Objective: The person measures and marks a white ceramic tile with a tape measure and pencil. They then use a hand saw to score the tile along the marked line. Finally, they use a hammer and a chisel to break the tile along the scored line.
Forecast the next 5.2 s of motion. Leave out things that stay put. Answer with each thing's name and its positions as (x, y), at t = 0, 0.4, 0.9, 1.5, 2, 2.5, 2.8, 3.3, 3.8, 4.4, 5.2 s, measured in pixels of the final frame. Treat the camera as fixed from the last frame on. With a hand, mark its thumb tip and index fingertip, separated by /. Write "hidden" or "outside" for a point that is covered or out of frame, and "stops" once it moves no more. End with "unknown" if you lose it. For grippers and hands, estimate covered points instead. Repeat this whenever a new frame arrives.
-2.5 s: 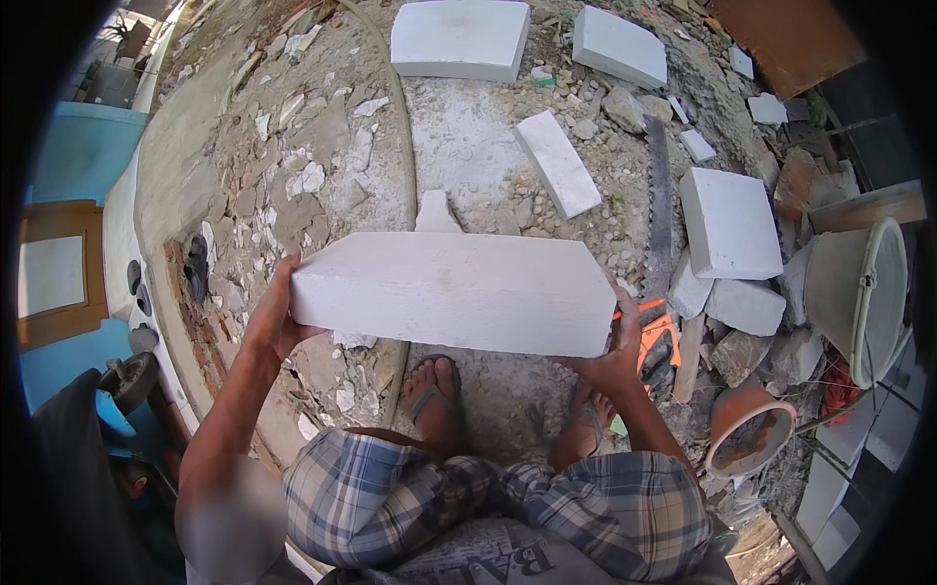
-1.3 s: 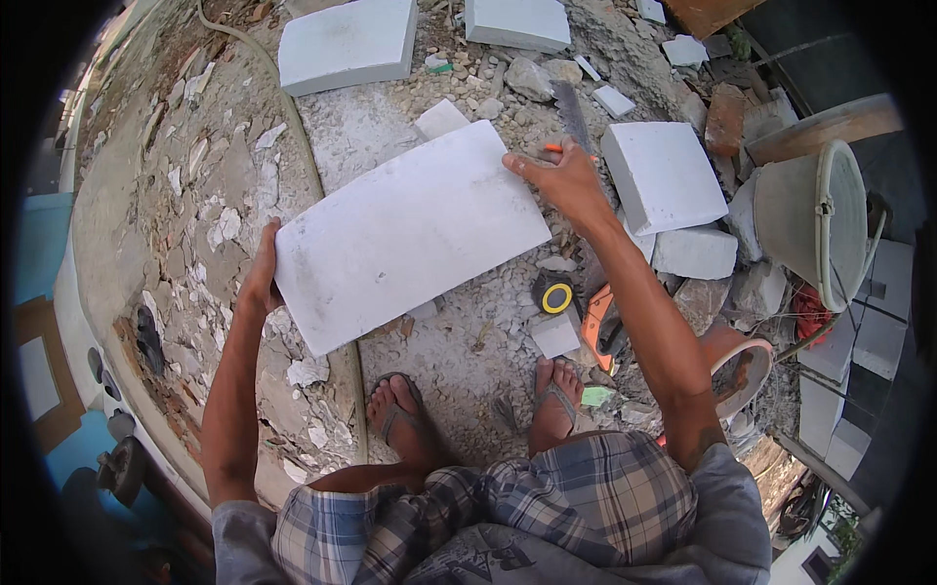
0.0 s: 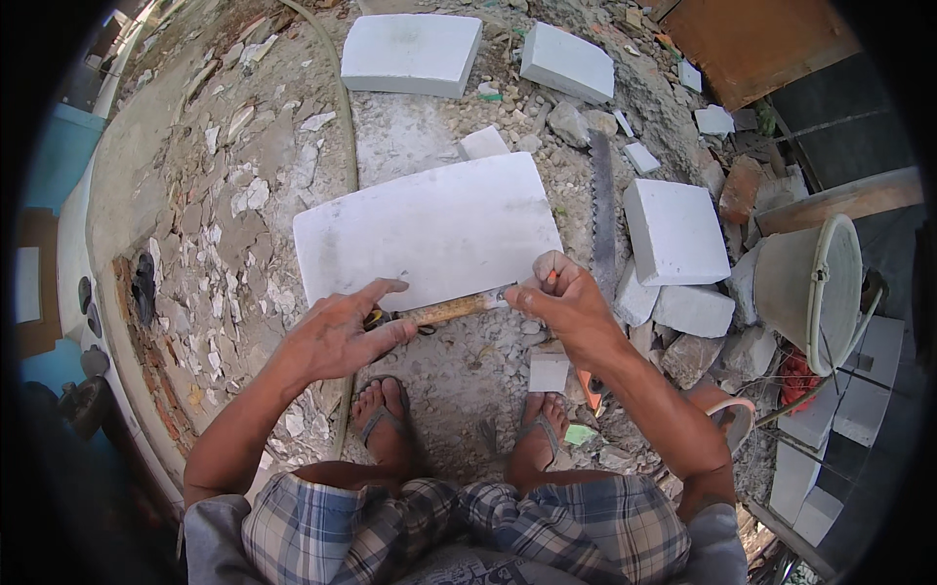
black and yellow tape measure: (373, 316) (256, 261) (252, 272) stops
orange pencil: (552, 276) (575, 163) (580, 171) (574, 163) (451, 173) (478, 173) (473, 181) (473, 180) (475, 183) (449, 191) (447, 192)
left hand: (406, 329)/(391, 288) (270, 256)/(267, 261) (268, 267)/(264, 272) (268, 270)/(266, 272) (267, 270)/(264, 273) stops
right hand: (509, 288)/(531, 285) (552, 174)/(570, 177) (551, 185)/(568, 179) (564, 146)/(563, 149) (445, 174)/(449, 180) (457, 195)/(464, 197) (456, 200)/(462, 200) (457, 201)/(463, 202) (458, 203)/(464, 203) (431, 205)/(437, 208) (431, 202)/(437, 205)

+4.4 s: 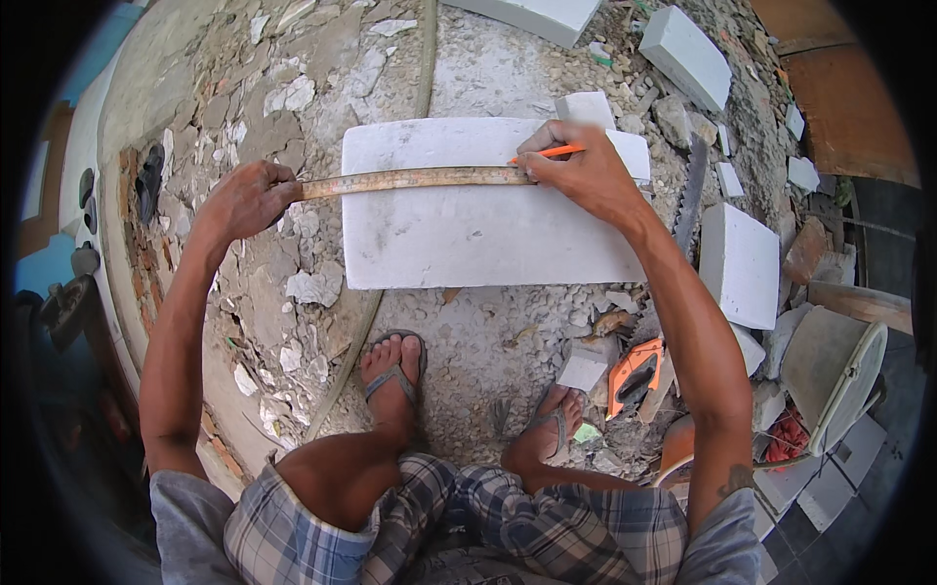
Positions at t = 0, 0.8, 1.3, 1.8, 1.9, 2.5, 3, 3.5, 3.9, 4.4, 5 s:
black and yellow tape measure: (277, 195) (277, 195) (278, 241) stops
orange pencil: (549, 152) (547, 152) (692, 198) (587, 204) (586, 208) (583, 203) (584, 206) (591, 194) (553, 204) (551, 201) (579, 178)
left hand: (294, 191)/(291, 191) (294, 192)/(287, 197) (297, 233)/(290, 238) (295, 236)/(284, 240) (297, 236)/(285, 240) (293, 236)/(285, 241) (294, 236)/(284, 241) (296, 236)/(285, 241) (295, 236)/(284, 244) (295, 236)/(285, 242) (297, 238)/(293, 242)
right hand: (525, 161)/(528, 166) (526, 159)/(528, 163) (669, 187)/(664, 188) (563, 212)/(563, 214) (563, 216)/(563, 219) (557, 211)/(561, 217) (559, 213)/(562, 217) (562, 202)/(561, 206) (531, 214)/(531, 213) (528, 212)/(529, 214) (557, 183)/(551, 181)

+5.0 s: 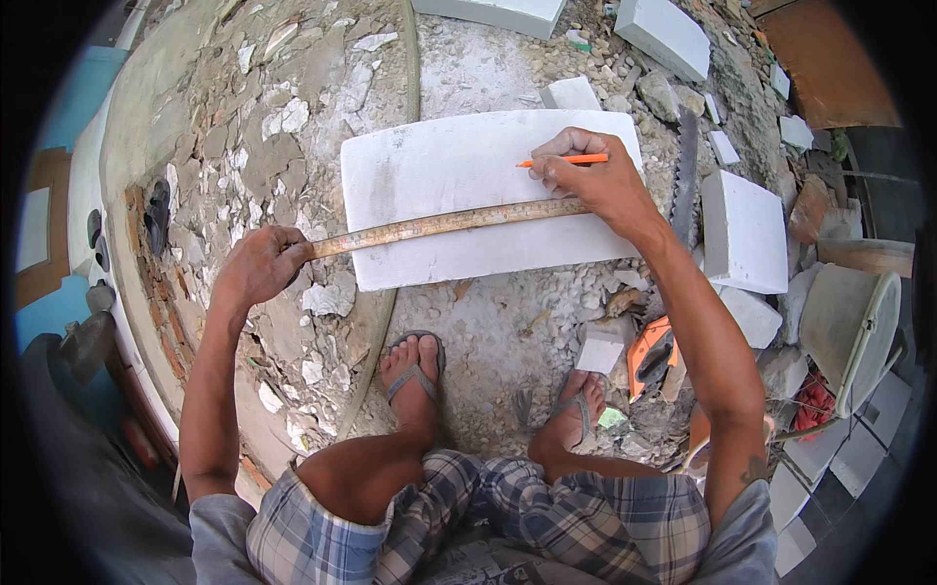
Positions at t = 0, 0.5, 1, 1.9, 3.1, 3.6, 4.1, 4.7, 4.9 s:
black and yellow tape measure: (288, 260) (345, 360) (525, 359) (556, 344) (571, 361) (573, 360) (571, 360) (554, 355) (553, 355)
orange pencil: (567, 159) (749, 244) (602, 157) (596, 108) (552, 200) (551, 199) (533, 212) (519, 206) (515, 202)
left hand: (306, 250)/(302, 255) (364, 338)/(360, 346) (540, 302)/(549, 325) (557, 291)/(576, 317) (561, 332)/(565, 333) (560, 332)/(563, 335) (556, 352)/(561, 338) (546, 361)/(542, 339) (546, 355)/(542, 338)
right hand: (546, 167)/(540, 167) (731, 209)/(729, 201) (569, 165)/(569, 143) (566, 106)/(560, 96) (535, 178)/(540, 189) (535, 179)/(538, 188) (512, 188)/(518, 195) (500, 183)/(505, 195) (497, 182)/(503, 191)

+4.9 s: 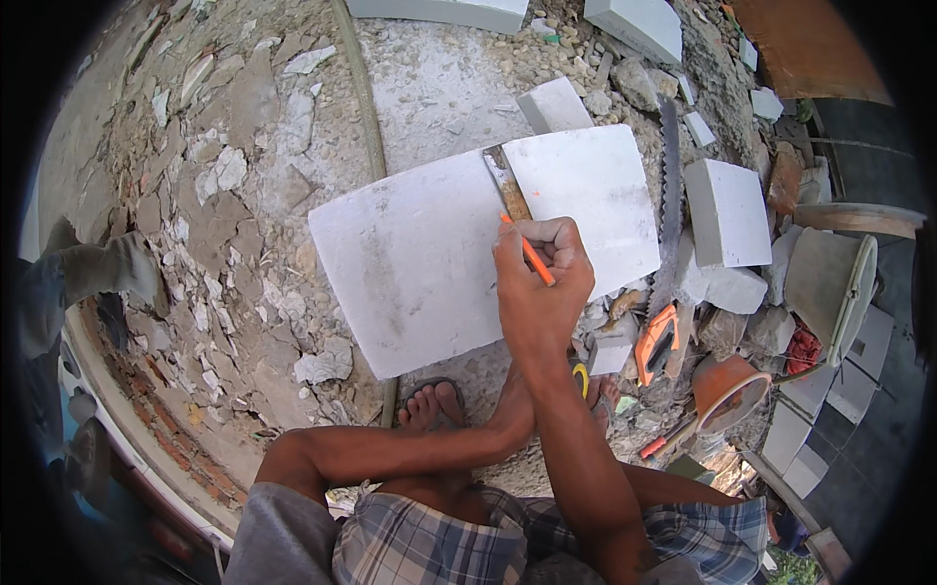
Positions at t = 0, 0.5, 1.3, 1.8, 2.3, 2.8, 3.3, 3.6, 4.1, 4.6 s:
orange pencil: (530, 252) (535, 248) (527, 243) (529, 243) (613, 266) (595, 278) (546, 294) (544, 291) (544, 290) (583, 287)
left hand: (571, 383)/(561, 365) (566, 379)/(561, 349) (562, 382)/(558, 365) (562, 377)/(559, 357) (552, 335)/(568, 340) (548, 335)/(566, 339) (550, 356)/(554, 352) (551, 355)/(554, 354) (553, 360)/(552, 356) (570, 340)/(576, 336)
right hand: (507, 231)/(514, 240) (512, 227)/(520, 234) (510, 222)/(514, 231) (506, 228)/(512, 231) (594, 241)/(600, 251) (576, 261)/(579, 265) (528, 281)/(538, 284) (528, 279)/(537, 286) (527, 280)/(534, 285) (565, 274)/(571, 276)

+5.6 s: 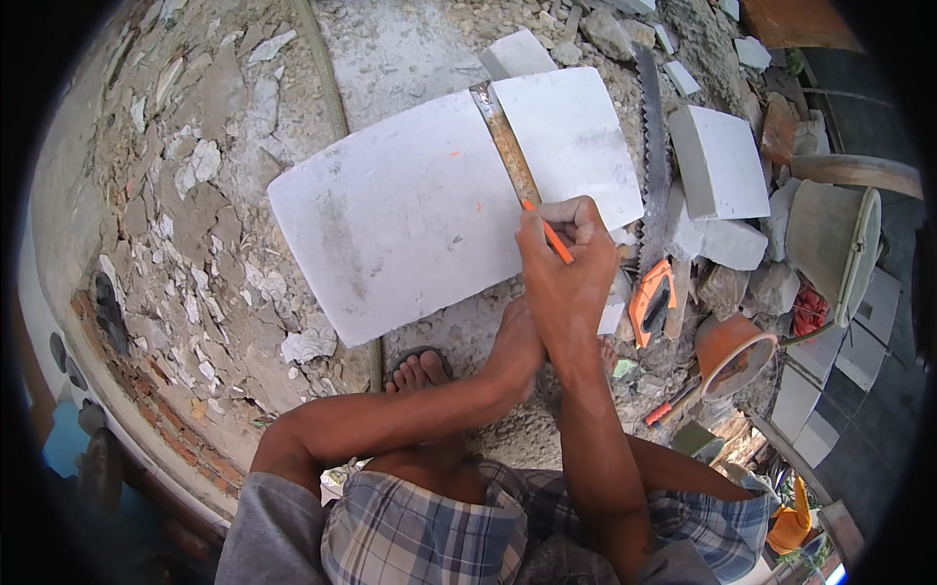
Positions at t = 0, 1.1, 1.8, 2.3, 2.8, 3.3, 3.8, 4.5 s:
black and yellow tape measure: hidden hidden (559, 342) (313, 405) (306, 341) (322, 357) stops
orange pencil: (549, 233) (548, 230) (572, 224) hidden hidden hidden hidden hidden
hand saw with orange handle: (654, 190) (654, 190) (654, 190) (654, 190) (635, 187) (661, 210) (418, 259) (515, 243)
left hand: (556, 299)/(568, 305) (563, 303)/(566, 290) (562, 283)/(575, 287) (251, 330)/(315, 291) (310, 322)/(286, 305) (241, 311)/(209, 294) (446, 234)/(400, 131) (364, 258)/(337, 159)
right hand: (531, 218)/(537, 223) (529, 215)/(534, 219) (558, 204)/(562, 208) (760, 250)/(744, 225) (649, 300)/(668, 288) (663, 332)/(658, 319) (514, 382)/(511, 355) (704, 295)/(670, 270)

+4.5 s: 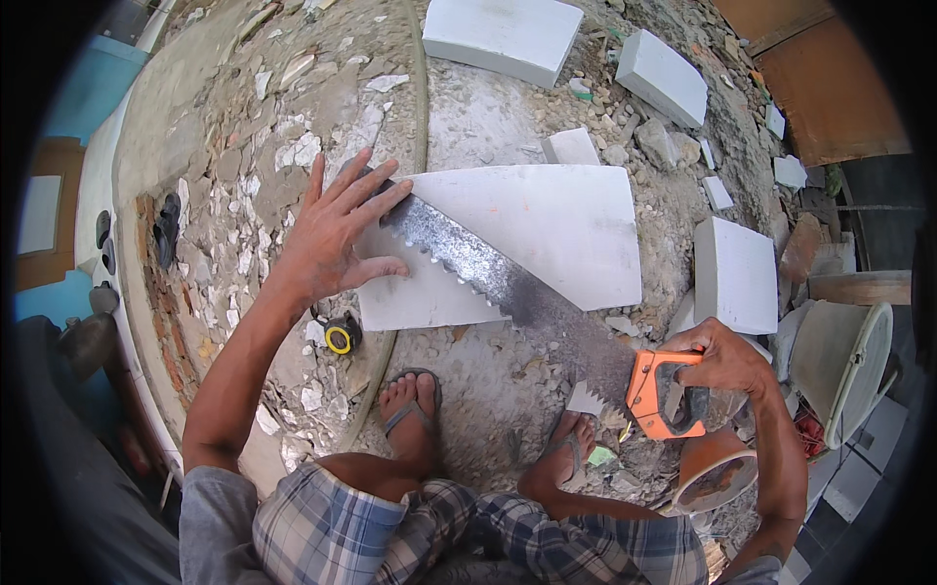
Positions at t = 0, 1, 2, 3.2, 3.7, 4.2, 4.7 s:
orange pencil: hidden hidden (584, 213) (671, 168) (673, 306) (539, 391) (520, 391)
hand saw with orange handle: (534, 304) (550, 264) (545, 262) (544, 263) (532, 298) (475, 310) (474, 311)
left hand: (411, 266)/(418, 185) (432, 285)/(432, 234) (435, 280)/(432, 232) (437, 276)/(430, 231) (405, 265)/(393, 207) (481, 263)/(472, 190) (491, 262)/(491, 190)
right hand: (686, 388)/(661, 360) (692, 222)/(695, 205) (571, 217)/(574, 222) (636, 185)/(646, 174) (640, 358)/(667, 336) (519, 430)/(528, 408) (504, 423)/(510, 400)

